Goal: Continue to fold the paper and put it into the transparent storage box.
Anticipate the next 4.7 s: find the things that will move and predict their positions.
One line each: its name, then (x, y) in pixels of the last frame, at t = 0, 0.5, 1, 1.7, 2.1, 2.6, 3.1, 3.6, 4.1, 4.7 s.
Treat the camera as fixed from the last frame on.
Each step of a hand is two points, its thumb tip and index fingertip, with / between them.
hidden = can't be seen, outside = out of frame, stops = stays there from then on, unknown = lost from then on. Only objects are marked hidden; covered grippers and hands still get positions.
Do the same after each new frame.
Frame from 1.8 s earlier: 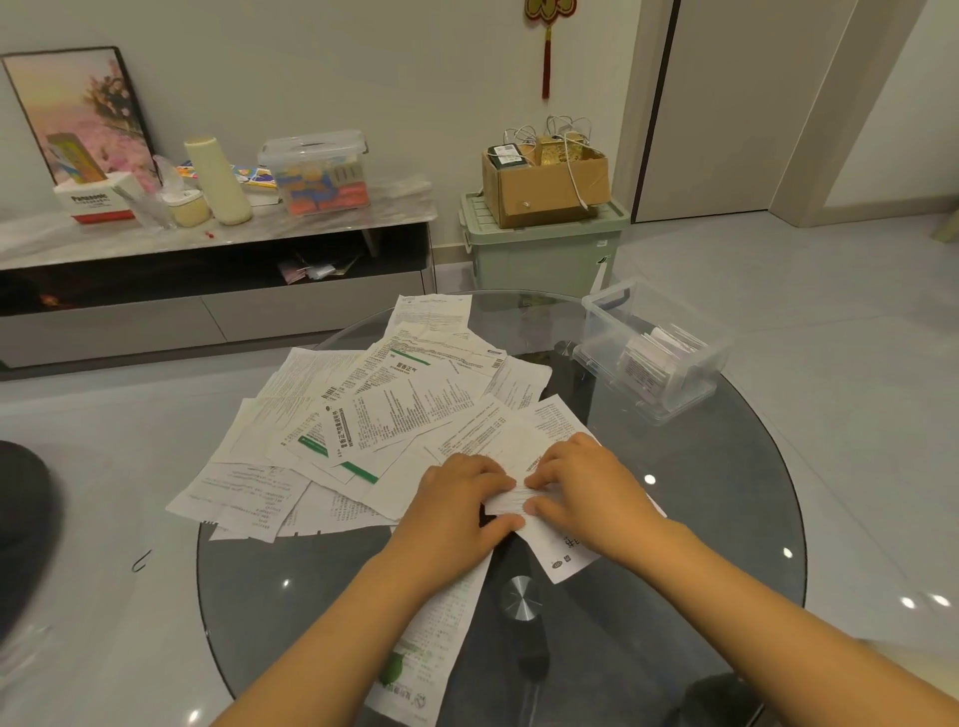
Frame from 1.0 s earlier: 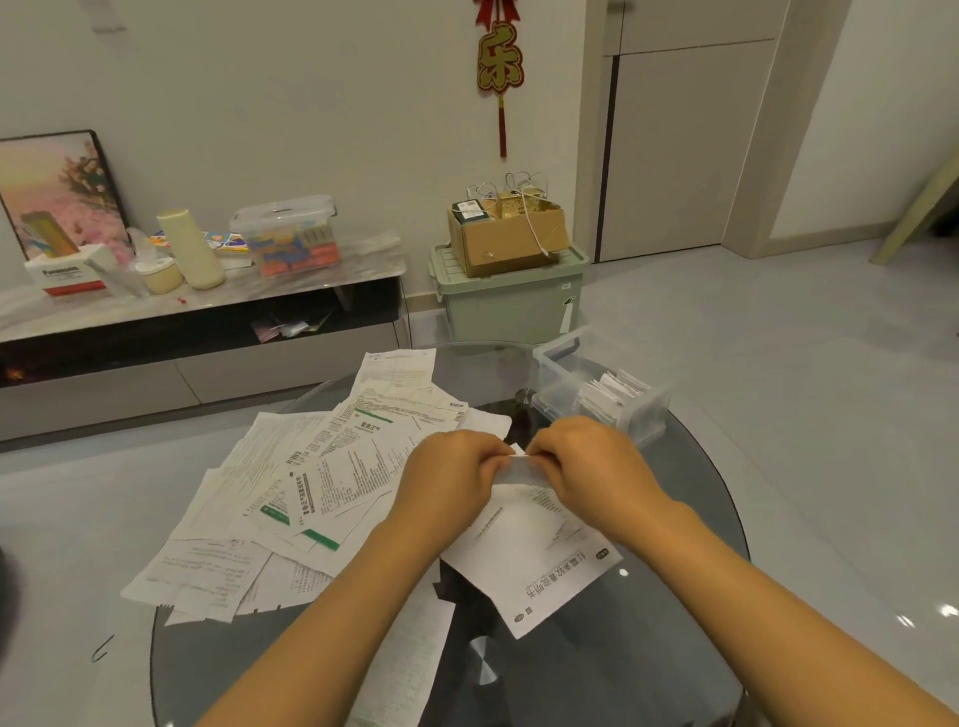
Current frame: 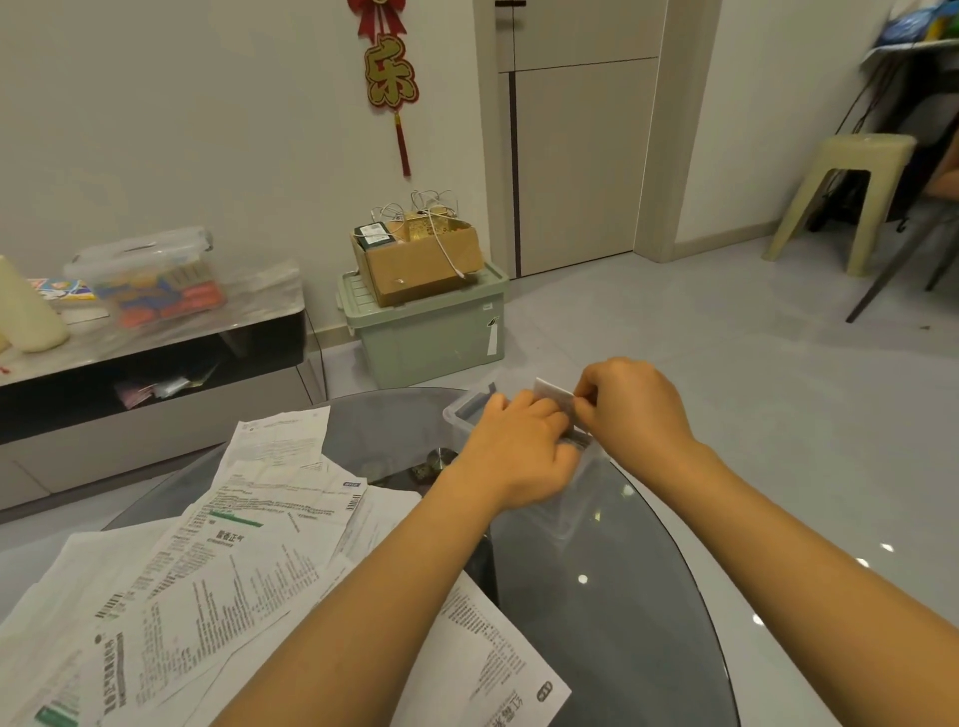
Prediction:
small folded white paper: (556, 399) (545, 423) (534, 448) hidden hidden hidden hidden hidden hidden hidden
small white leaflet with barcode: (435, 660) (435, 660) (435, 660) (435, 660) (426, 683) (413, 707) (393, 653) (399, 683) (394, 688) (420, 675)
left hand: (572, 436)/(572, 434) (558, 443)/(567, 438) (506, 453)/(524, 437) (409, 708)/(401, 622) outside/(397, 658) outside outside/(329, 642) outside/(385, 674) outside/(366, 716) (376, 712)/(356, 619)
right hand: (585, 389)/(581, 395) (582, 414)/(576, 406) (560, 435)/(570, 440) (428, 634)/(420, 602) outside/(414, 670) (415, 703)/(424, 701) (409, 695)/(405, 560) (408, 693)/(384, 661) (401, 701)/(393, 701) (413, 701)/(456, 712)

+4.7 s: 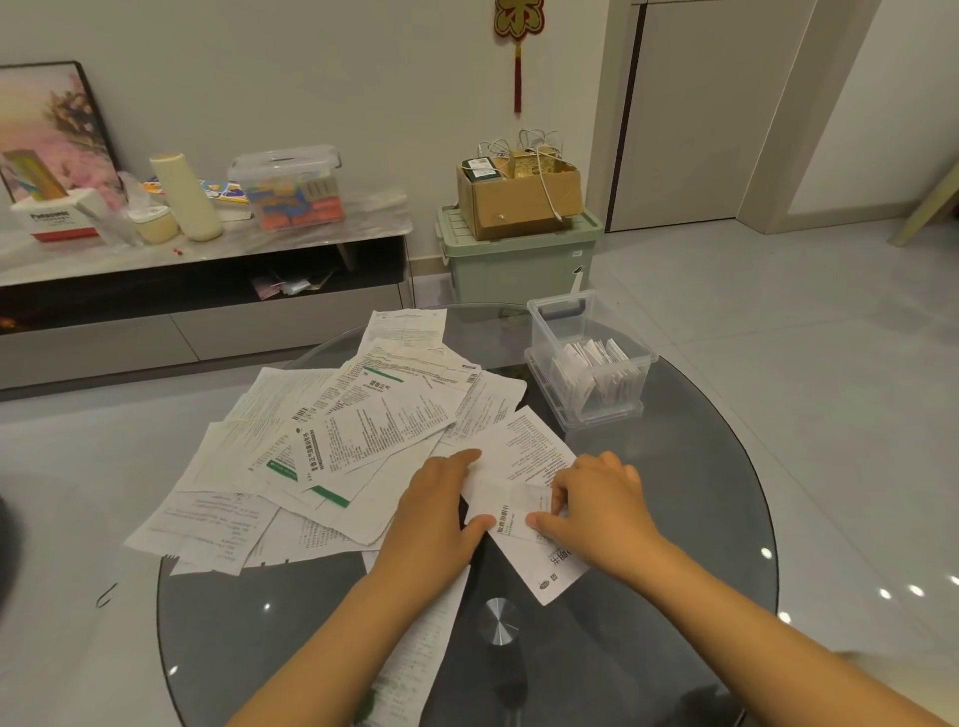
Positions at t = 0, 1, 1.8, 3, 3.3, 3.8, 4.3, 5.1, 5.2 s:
small white leaflet with barcode: (512, 510) (494, 498) (528, 428) (632, 321) (633, 322) (616, 346) hidden hidden hidden
left hand: (495, 507)/(483, 446) (491, 502)/(482, 462) (519, 434)/(508, 422) (624, 351)/(629, 354) (637, 356)/(623, 360) (617, 354)/(618, 358) (611, 354)/(624, 338) (624, 348)/(636, 341) (626, 349)/(636, 339)
right hand: (522, 506)/(555, 516) (513, 495)/(502, 473) (539, 431)/(555, 428) (642, 326)/(632, 315) (647, 332)/(633, 318) (620, 347)/(621, 360) (625, 342)/(618, 351) (658, 356)/(640, 337) (648, 358)/(636, 336)

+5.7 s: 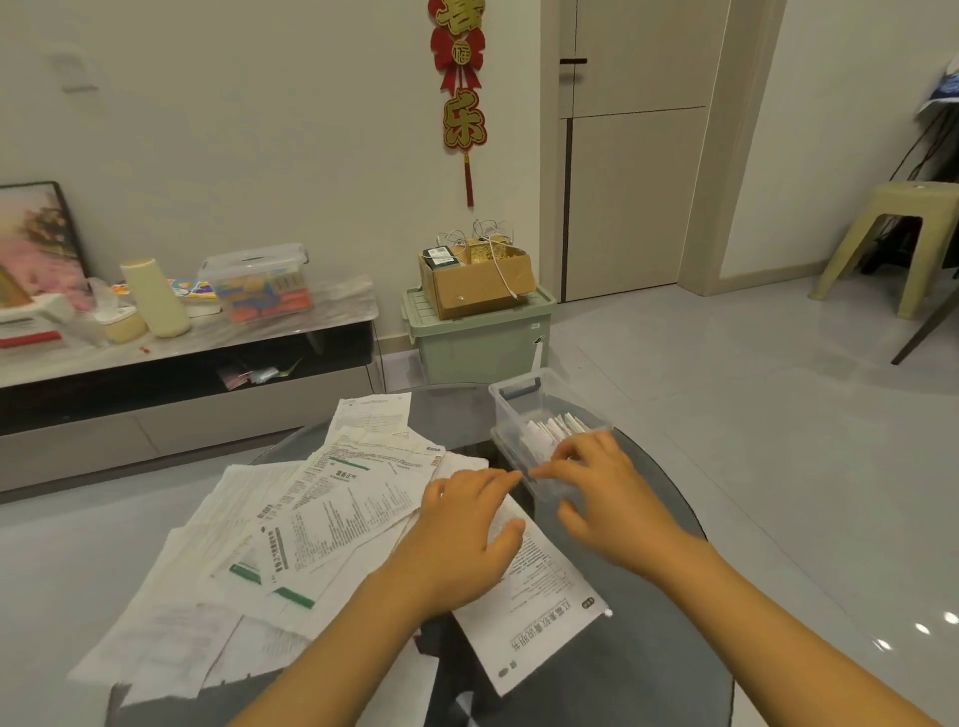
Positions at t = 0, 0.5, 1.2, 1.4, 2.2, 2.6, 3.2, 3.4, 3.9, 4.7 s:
white printed leaflet with oval logos: (524, 592) (491, 576) (491, 579) (496, 597) (505, 604) (493, 592) (484, 603) stops
left hand: (525, 518)/(524, 465) (519, 676)/(506, 584) (521, 647)/(492, 630) (484, 601)/(476, 598) (513, 632)/(498, 594) (525, 631)/(495, 632) (472, 615)/(468, 557) (474, 616)/(489, 582) (482, 651)/(494, 602) (496, 624)/(484, 634)
right hand: (549, 496)/(522, 465) (530, 648)/(501, 591) (514, 608)/(522, 612) (506, 583)/(499, 546) (560, 593)/(529, 591) (539, 575)/(488, 548) (508, 604)/(477, 583) (492, 627)/(481, 602) (508, 572)/(497, 574) (502, 605)/(502, 610)

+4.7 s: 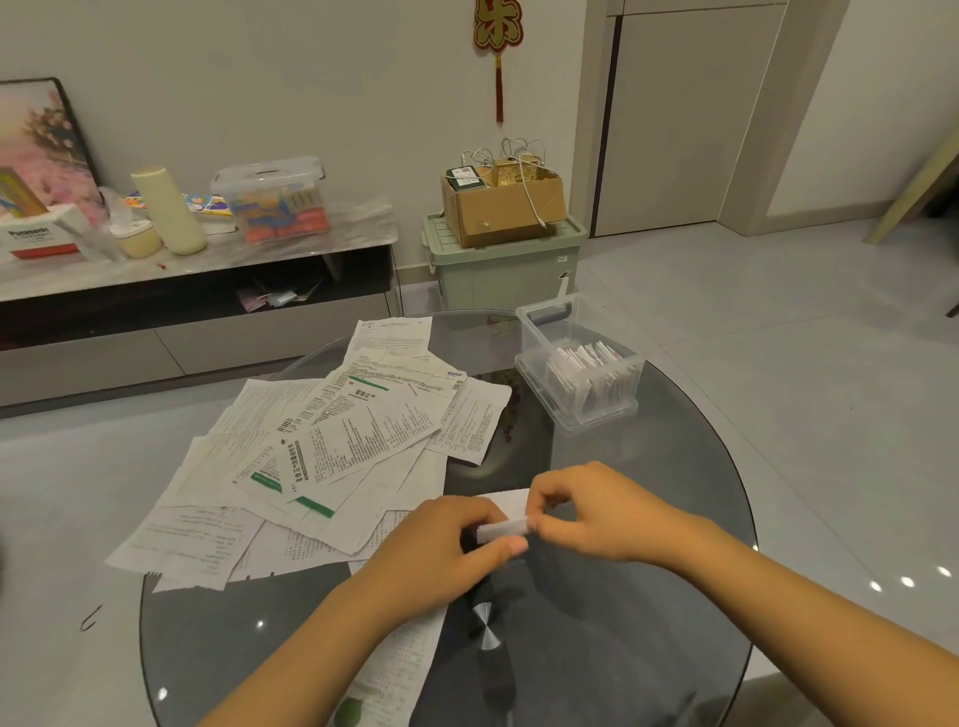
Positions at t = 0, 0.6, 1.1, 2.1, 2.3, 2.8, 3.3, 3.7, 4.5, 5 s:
white printed leaflet with oval logos: (503, 517) (505, 511) (504, 516) (588, 318) (628, 304) (614, 320) hidden hidden hidden hidden
long leaflet with green leaf logo: (397, 663) (397, 663) (397, 663) (397, 663) hidden hidden hidden hidden outside (418, 590)
left hand: (521, 534)/(508, 542) (498, 512)/(500, 467) (502, 500)/(508, 483) (550, 324)/(553, 318) (583, 321)/(597, 320) (609, 344)/(611, 360) (597, 349)/(613, 340) (598, 345)/(615, 335) (434, 559)/(442, 556) (440, 574)/(454, 498)
right hand: (528, 517)/(527, 522) (509, 512)/(506, 468) (509, 495)/(502, 477) (604, 314)/(600, 317) (647, 301)/(640, 295) (634, 328)/(626, 319) (626, 330)/(610, 333) (637, 326)/(616, 327) (509, 483)/(484, 467) (458, 566)/(446, 536)

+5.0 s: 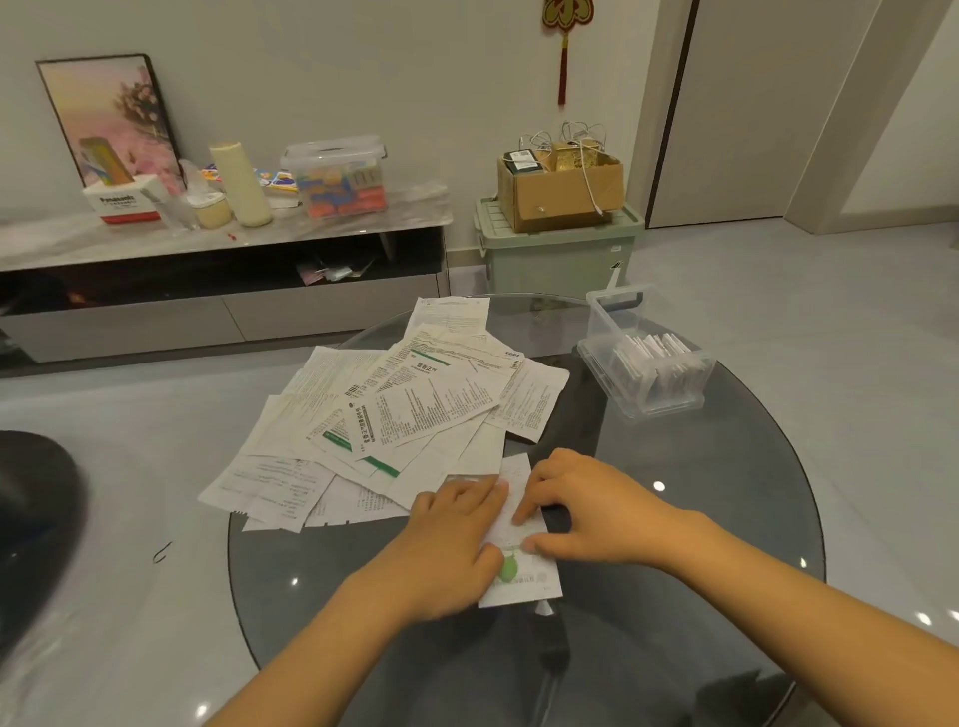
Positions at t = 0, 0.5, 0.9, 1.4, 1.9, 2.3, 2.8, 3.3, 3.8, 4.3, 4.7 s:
long leaflet with green leaf logo: (517, 540) (508, 529) (528, 538) (545, 538) (551, 525) (553, 527) (556, 528) (571, 447) (649, 342) (701, 290) (677, 324)
left hand: (502, 541)/(514, 473) (513, 607)/(522, 524) (527, 582)/(548, 504) (532, 556)/(539, 535) (536, 525)/(536, 535) (538, 517)/(544, 493) (556, 540)/(547, 538) (548, 432)/(566, 434) (626, 332)/(630, 322) (689, 346)/(688, 354) (680, 348)/(668, 358)
right hand: (518, 536)/(505, 508) (514, 562)/(515, 535) (531, 529)/(537, 532) (550, 535)/(545, 530) (560, 528)/(555, 532) (556, 523)/(544, 501) (553, 537)/(552, 506) (586, 430)/(583, 437) (676, 340)/(671, 346) (725, 294)/(718, 298) (704, 317)/(694, 322)

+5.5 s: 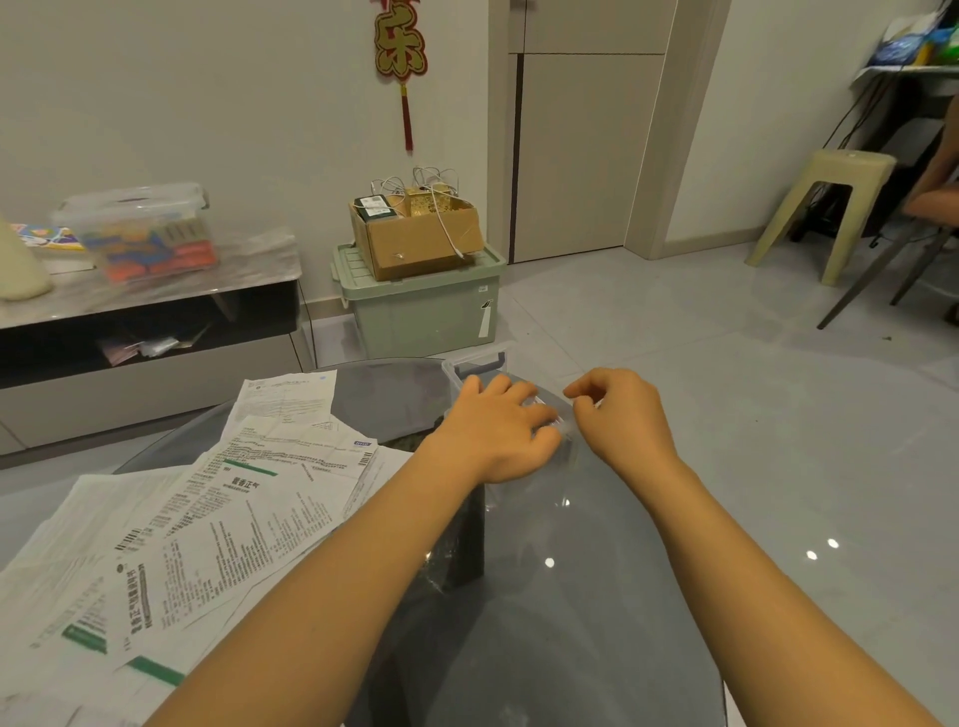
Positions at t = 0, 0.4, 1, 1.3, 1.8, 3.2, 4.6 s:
creased leaflet with blue logo and QR code: outside outside outside outside outside (322, 520) (377, 659)
left hand: (553, 417)/(561, 403) (515, 439)/(525, 391) (343, 716)/(341, 648) outside/(406, 635) (347, 718)/(345, 615) (198, 470)/(238, 470) (378, 673)/(382, 702)
right hand: (589, 394)/(568, 390) (563, 414)/(540, 395) (435, 600)/(400, 568) (412, 725)/(394, 661) (392, 660)/(377, 607) (421, 425)/(408, 437) (399, 629)/(477, 642)

